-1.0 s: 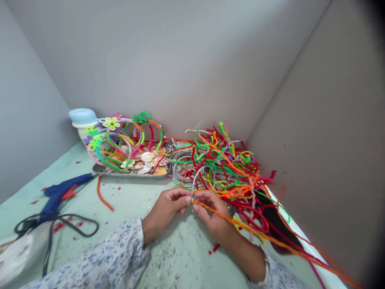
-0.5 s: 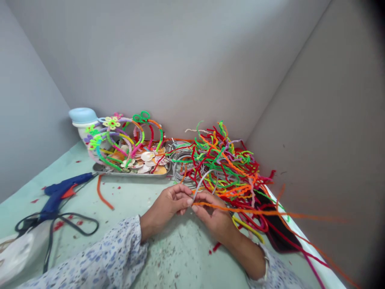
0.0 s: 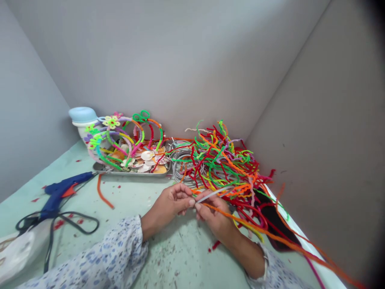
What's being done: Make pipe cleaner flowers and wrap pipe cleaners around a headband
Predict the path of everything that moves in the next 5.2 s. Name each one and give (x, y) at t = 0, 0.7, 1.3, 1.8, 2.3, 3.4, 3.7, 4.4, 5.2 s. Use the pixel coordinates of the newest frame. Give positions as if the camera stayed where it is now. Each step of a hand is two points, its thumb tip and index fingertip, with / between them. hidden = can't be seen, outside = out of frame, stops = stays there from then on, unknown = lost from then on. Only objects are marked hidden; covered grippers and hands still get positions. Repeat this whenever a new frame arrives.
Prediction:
orange pipe cleaner: (259, 229) (261, 229) (263, 234) (256, 231) (238, 239) (220, 246) (224, 243) (255, 240) (230, 169)
left hand: (197, 201)/(192, 197) (197, 203)/(197, 205) (198, 202)/(198, 202) (197, 200)/(195, 200) (195, 199)/(193, 198) (193, 199)/(194, 196) (192, 199)/(194, 195) (193, 200)/(196, 199) (194, 208)/(199, 206)

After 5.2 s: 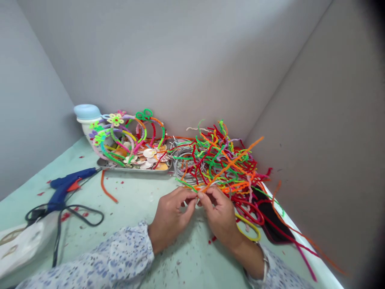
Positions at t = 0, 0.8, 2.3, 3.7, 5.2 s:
orange pipe cleaner: (230, 165) (232, 170) (198, 156) (203, 152) (206, 162)
bare silver headband: (212, 185) (210, 185) (210, 187) (229, 194) (231, 178)
left hand: (195, 201)/(201, 199) (197, 193)/(201, 197) (200, 197)/(200, 208) (199, 198)/(199, 209) (199, 207)/(202, 214)
right hand: (201, 193)/(201, 200) (204, 190)/(203, 197) (200, 191)/(198, 190) (212, 204)/(210, 192) (207, 204)/(201, 201)

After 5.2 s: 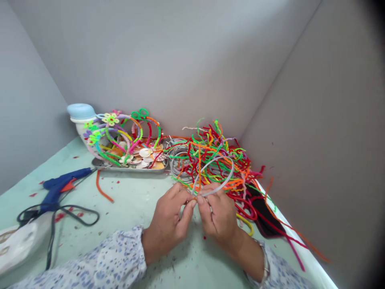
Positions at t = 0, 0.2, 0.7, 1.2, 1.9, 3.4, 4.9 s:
orange pipe cleaner: (200, 161) (199, 164) (199, 171) (202, 203) (199, 199) (201, 248) (203, 238)
bare silver headband: (224, 175) (222, 177) (227, 182) (220, 179) (214, 178) (208, 179) (210, 183)
left hand: (194, 203)/(196, 210) (193, 205)/(196, 210) (193, 202)/(197, 206) (198, 197)/(199, 204) (195, 192)/(192, 199) (193, 192)/(192, 201) (187, 195)/(190, 197)
right hand: (201, 200)/(196, 198) (201, 201)/(195, 201) (202, 197)/(199, 200) (202, 188)/(199, 196) (199, 186)/(195, 193) (197, 185)/(195, 188) (196, 188)/(194, 190)

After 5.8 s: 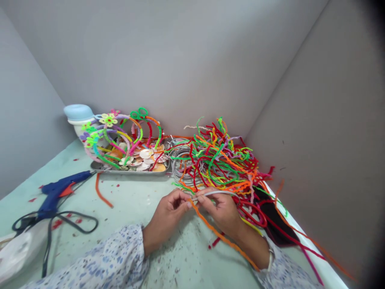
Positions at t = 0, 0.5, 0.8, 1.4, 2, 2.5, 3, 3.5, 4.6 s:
orange pipe cleaner: (221, 238) (228, 224) (228, 220) (225, 227) (213, 169) (209, 178) (208, 184) (213, 184) (212, 178)
bare silver headband: (218, 192) (219, 195) (221, 195) (220, 204) (218, 201) (219, 206) (219, 214) (223, 206) (224, 195)
left hand: (194, 202)/(193, 204) (195, 203)/(190, 206) (195, 202)/(190, 206) (194, 201)/(191, 208) (193, 200)/(189, 207) (191, 200)/(188, 209) (190, 204)/(186, 211) (191, 200)/(184, 210) (191, 202)/(195, 199)
right hand: (200, 197)/(196, 199) (198, 200)/(194, 201) (198, 199)/(193, 202) (198, 205)/(193, 205) (199, 203)/(198, 201) (199, 207)/(196, 206) (197, 212)/(193, 210) (199, 211)/(194, 210) (203, 204)/(200, 202)

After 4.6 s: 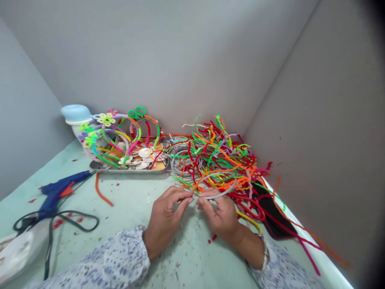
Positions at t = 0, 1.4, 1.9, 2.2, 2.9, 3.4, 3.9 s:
orange pipe cleaner: (211, 175) (211, 186) (215, 180) (208, 189) (206, 193) (219, 241) (234, 248)
bare silver headband: (223, 191) (221, 192) (213, 183) (200, 171) (193, 163) (207, 174) (214, 183)
left hand: (190, 199)/(194, 195) (189, 198)/(194, 202) (187, 194)/(190, 200) (183, 190)/(184, 196) (182, 186)/(181, 195) (191, 196)/(189, 204) (198, 202)/(193, 212)
right hand: (202, 200)/(199, 198) (200, 203)/(198, 201) (205, 196)/(197, 198) (198, 209)/(195, 209) (199, 211)/(188, 211) (200, 196)/(196, 190) (200, 196)/(197, 196)

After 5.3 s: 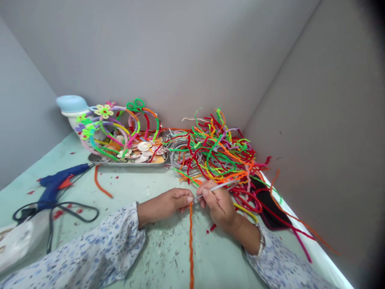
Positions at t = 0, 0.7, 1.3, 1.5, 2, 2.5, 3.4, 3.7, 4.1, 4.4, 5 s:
orange pipe cleaner: (191, 242) (203, 239) (214, 241) (208, 191) (189, 151) (182, 157) (188, 153) (190, 156) (192, 160) (194, 163) (196, 159)
bare silver headband: (218, 186) (218, 184) (217, 184) (216, 185) (217, 187) (221, 182) (220, 177) (219, 176) (215, 175) (219, 177) (222, 177)
left hand: (196, 199)/(192, 211) (194, 200)/(194, 199) (192, 195)/(191, 195) (193, 194)/(191, 195) (193, 194)/(188, 196) (194, 195)/(188, 197) (192, 190)/(188, 196) (191, 190)/(188, 198) (191, 193)/(185, 200) (191, 187)/(186, 199) (191, 193)/(195, 189)
right hand: (205, 190)/(199, 196) (207, 185)/(201, 190) (208, 184)/(201, 188) (207, 185)/(201, 189) (206, 188)/(199, 191) (205, 191)/(198, 195) (206, 190)/(198, 193) (205, 193)/(197, 197) (202, 196)/(196, 200) (207, 190)/(200, 193) (209, 187)/(202, 191)

